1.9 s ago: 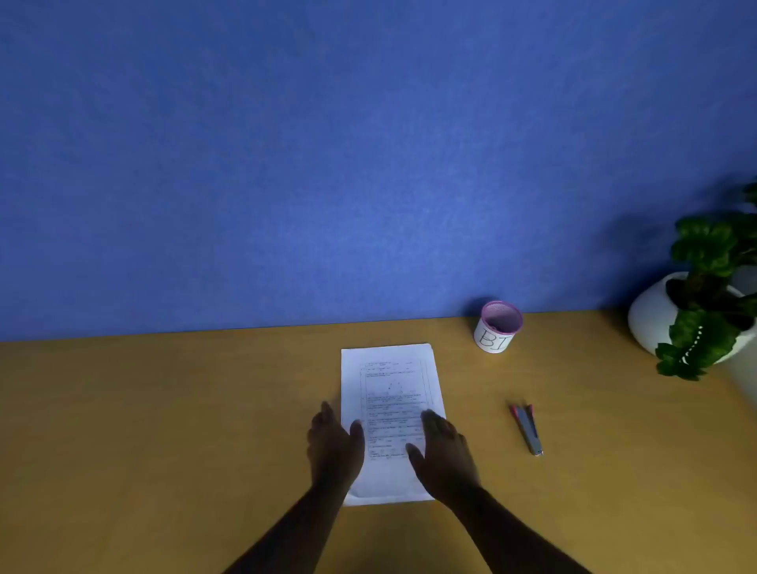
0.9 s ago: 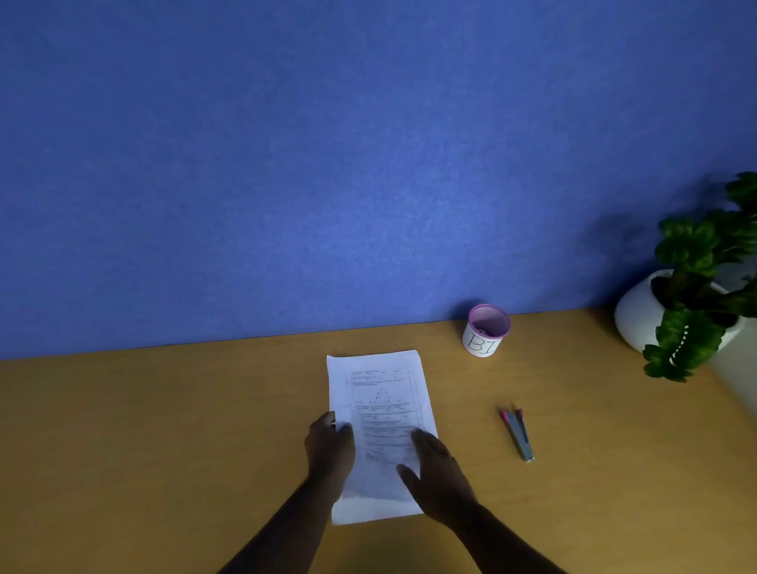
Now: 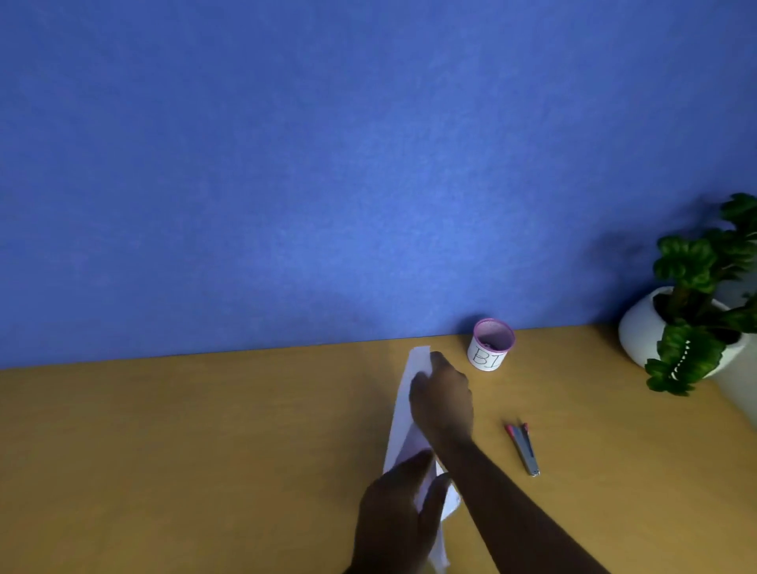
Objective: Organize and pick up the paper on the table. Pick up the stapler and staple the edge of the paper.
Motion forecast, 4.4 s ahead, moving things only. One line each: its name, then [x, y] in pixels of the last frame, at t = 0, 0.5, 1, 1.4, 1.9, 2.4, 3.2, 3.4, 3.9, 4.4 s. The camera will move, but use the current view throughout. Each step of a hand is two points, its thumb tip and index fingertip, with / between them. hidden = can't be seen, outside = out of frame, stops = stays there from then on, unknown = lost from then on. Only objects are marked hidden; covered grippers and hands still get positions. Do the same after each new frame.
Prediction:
white printed paper sheets: [412, 440] [408, 437] [401, 447] [394, 456] [400, 472] [424, 473] [404, 403] [408, 407] [379, 402] [441, 407]
small silver and pink stapler: [523, 449] [523, 449] [523, 449] [523, 449] [518, 440] [455, 382] [421, 436] [429, 460] [430, 450] [428, 435]
left hand: [442, 474]/[435, 450] [396, 348]/[401, 343] [388, 379]/[391, 391] [354, 390]/[361, 404] [354, 404]/[362, 415] [378, 410]/[386, 409] [377, 411]/[396, 413] [378, 417]/[396, 424] [390, 424]/[407, 448] [388, 417]/[399, 471]
right hand: [426, 377]/[423, 365] [404, 377]/[396, 366] [445, 374]/[446, 378] [521, 416]/[537, 412] [513, 424]/[527, 425] [447, 391]/[465, 376] [430, 454]/[412, 423] [430, 440]/[411, 440] [412, 445]/[416, 438] [421, 434]/[412, 428]

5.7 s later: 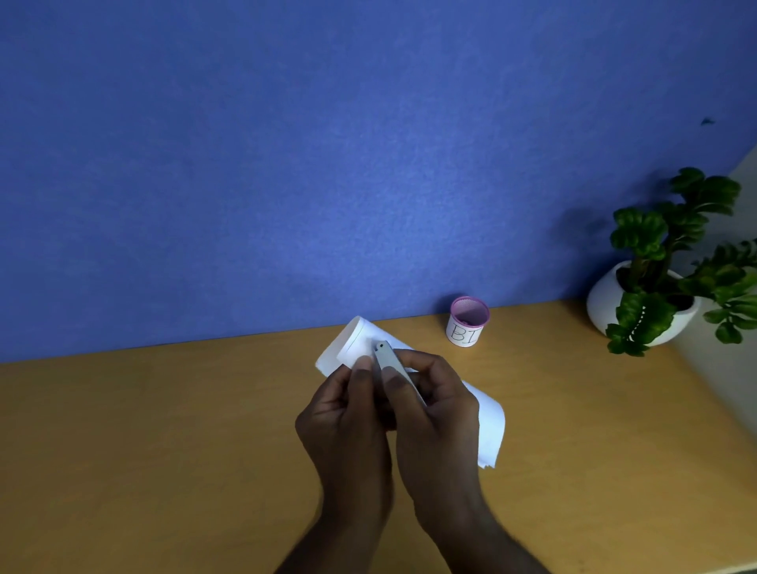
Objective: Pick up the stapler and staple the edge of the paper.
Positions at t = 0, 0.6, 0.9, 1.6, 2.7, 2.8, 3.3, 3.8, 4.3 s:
white printed paper sheets: [396, 348] [371, 341] [360, 353] [362, 331] [395, 433] [395, 436] [403, 431] [406, 436] [415, 450]
small silver and pink stapler: [397, 372] [403, 379] [412, 371] [400, 371] [418, 374] [418, 374] [417, 365] [415, 363] [420, 357]
left hand: [363, 366]/[387, 390] [358, 361]/[388, 383] [349, 351]/[367, 386] [364, 359]/[381, 374] [385, 356]/[399, 355] [383, 354]/[400, 364] [375, 356]/[395, 367] [380, 360]/[401, 376] [392, 362]/[409, 385]
right hand: [390, 370]/[384, 361] [405, 360]/[390, 358] [413, 354]/[406, 344] [387, 371]/[396, 356] [415, 358]/[394, 356] [418, 359]/[397, 356] [406, 366]/[406, 343] [399, 365]/[407, 341] [409, 363]/[411, 337]

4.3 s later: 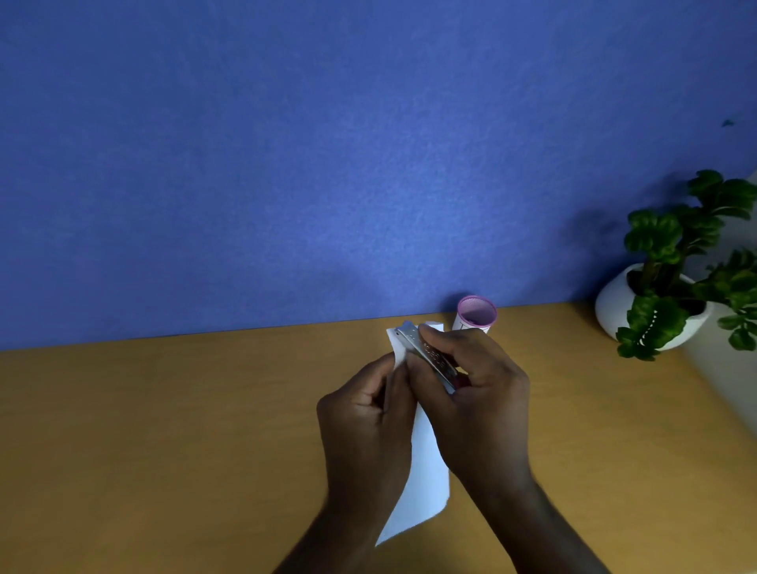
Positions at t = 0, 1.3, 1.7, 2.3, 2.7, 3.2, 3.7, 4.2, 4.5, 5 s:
small silver and pink stapler: [431, 356] [419, 359] [417, 370] [415, 373] [412, 369] [430, 364] [420, 372] [426, 364] [430, 371] [433, 363]
left hand: [402, 360]/[418, 384] [389, 357]/[410, 361] [383, 359]/[398, 346] [380, 359]/[398, 352] [382, 356]/[407, 350] [381, 362]/[403, 360] [381, 362]/[406, 353] [388, 363]/[412, 364] [389, 364]/[410, 372] [406, 367]/[424, 401]
right hand: [419, 362]/[422, 336] [413, 361]/[410, 342] [405, 369]/[405, 345] [405, 370]/[402, 353] [406, 365]/[402, 347] [419, 361]/[415, 338] [408, 368]/[406, 341] [418, 360]/[414, 342] [420, 371]/[415, 346] [425, 364]/[419, 343]

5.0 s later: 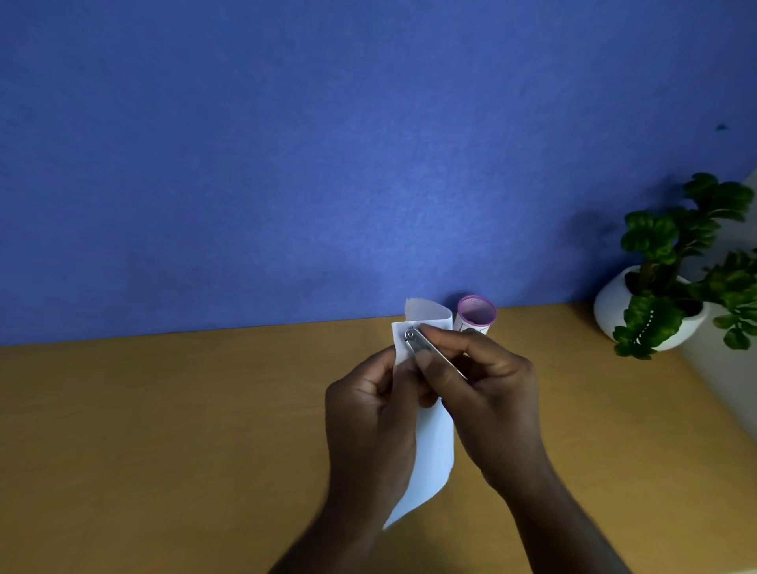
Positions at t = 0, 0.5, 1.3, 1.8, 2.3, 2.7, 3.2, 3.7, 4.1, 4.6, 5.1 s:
white printed paper sheets: [432, 426] [423, 421] [426, 400] [426, 402] [427, 421] [427, 430] [426, 441] [414, 449] [413, 473] [385, 491] [407, 448]
small silver and pink stapler: [433, 354] [436, 363] [440, 361] [439, 362] [444, 360] [445, 365] [444, 363] [445, 368] [449, 372] [475, 336] [472, 383]
left hand: [407, 358]/[424, 390] [392, 352]/[417, 350] [396, 356]/[425, 362] [394, 355]/[420, 363] [399, 358]/[428, 369] [396, 359]/[411, 396] [399, 362]/[406, 400] [404, 362]/[416, 381] [412, 368]/[419, 396] [411, 402]/[402, 427] [404, 386]/[402, 411]
right hand: [425, 355]/[419, 334] [425, 361]/[420, 337] [428, 370]/[433, 338] [429, 369]/[433, 336] [434, 366]/[436, 334] [431, 367]/[428, 335] [431, 364]/[431, 333] [431, 366]/[421, 335] [434, 370]/[421, 346] [467, 331]/[456, 317] [438, 406]/[446, 383]

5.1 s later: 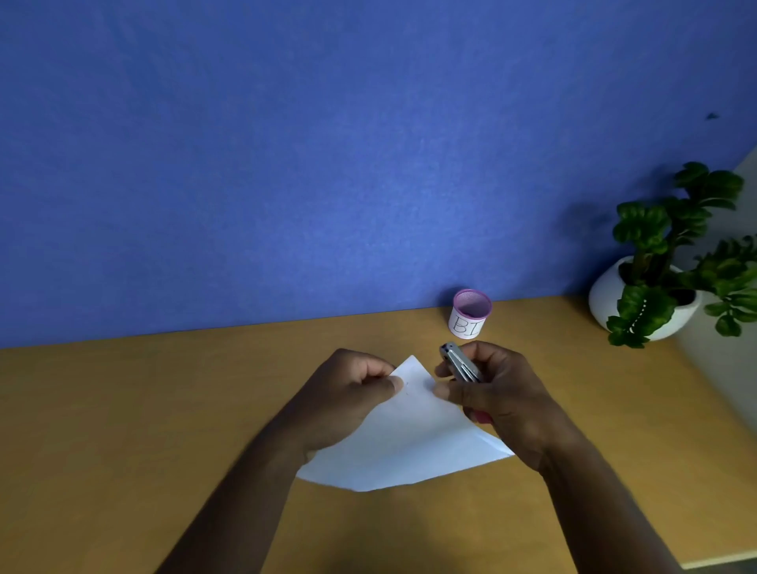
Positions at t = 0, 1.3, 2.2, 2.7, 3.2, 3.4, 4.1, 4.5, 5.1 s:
white printed paper sheets: [402, 438] [434, 357] [426, 358] [427, 362] [414, 355] [415, 352] stops
small silver and pink stapler: [465, 373] [437, 386] [421, 388] [417, 392] [418, 388] [415, 384] [416, 376] [410, 379] [409, 380]
left hand: [398, 377]/[396, 403] [394, 366]/[411, 370] [402, 381]/[421, 394] [397, 374]/[414, 405] [393, 374]/[413, 402] [397, 369]/[413, 407] [391, 367]/[414, 396] [389, 367]/[414, 385] [387, 365]/[404, 362]
right hand: [431, 396]/[440, 374] [422, 383]/[435, 396] [414, 382]/[419, 396] [410, 385]/[417, 403] [412, 382]/[417, 395] [406, 382]/[413, 395] [411, 374]/[412, 383] [408, 378]/[410, 387] [406, 380]/[409, 390]

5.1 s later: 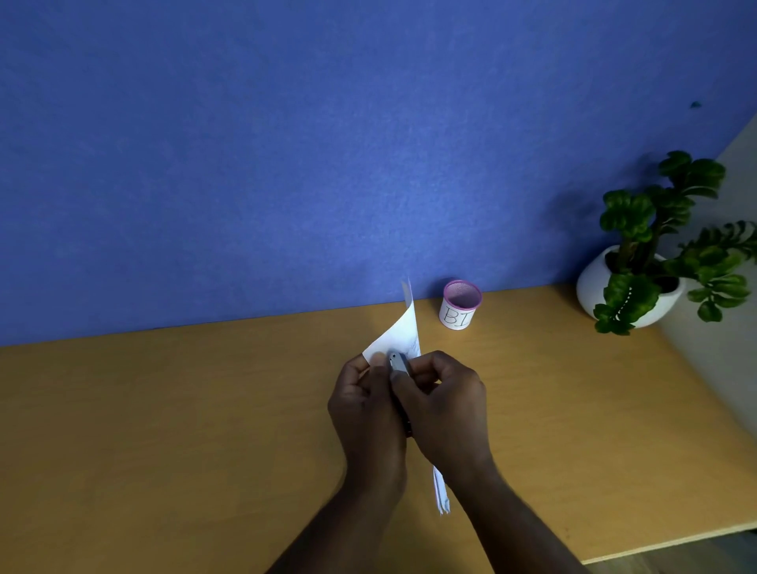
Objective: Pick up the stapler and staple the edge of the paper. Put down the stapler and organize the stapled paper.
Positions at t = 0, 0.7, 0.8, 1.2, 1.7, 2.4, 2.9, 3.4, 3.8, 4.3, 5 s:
white printed paper sheets: [400, 340] [410, 340] [398, 342] [400, 344] [407, 344] [412, 394] [413, 446] [406, 446] stops
small silver and pink stapler: [400, 370] [402, 367] [401, 371] [400, 373] [401, 372] [447, 373] [477, 385] [502, 376] [494, 377] [488, 380] [488, 387]
left hand: [377, 356]/[394, 352] [380, 362]/[397, 363] [374, 360]/[393, 360] [375, 362]/[391, 358] [378, 364]/[398, 363] [376, 361]/[389, 363] [354, 371]/[358, 374] [339, 373]/[341, 371] [354, 415]/[332, 372] [358, 435]/[338, 376] [358, 435]/[342, 375]
right hand: [397, 370]/[399, 380] [400, 362]/[401, 376] [399, 368]/[401, 378] [399, 373]/[401, 384] [399, 369]/[402, 383] [445, 358]/[442, 363] [478, 366]/[470, 372] [502, 383]/[497, 387] [497, 393]/[498, 394] [484, 391]/[498, 385] [358, 375]/[360, 374]

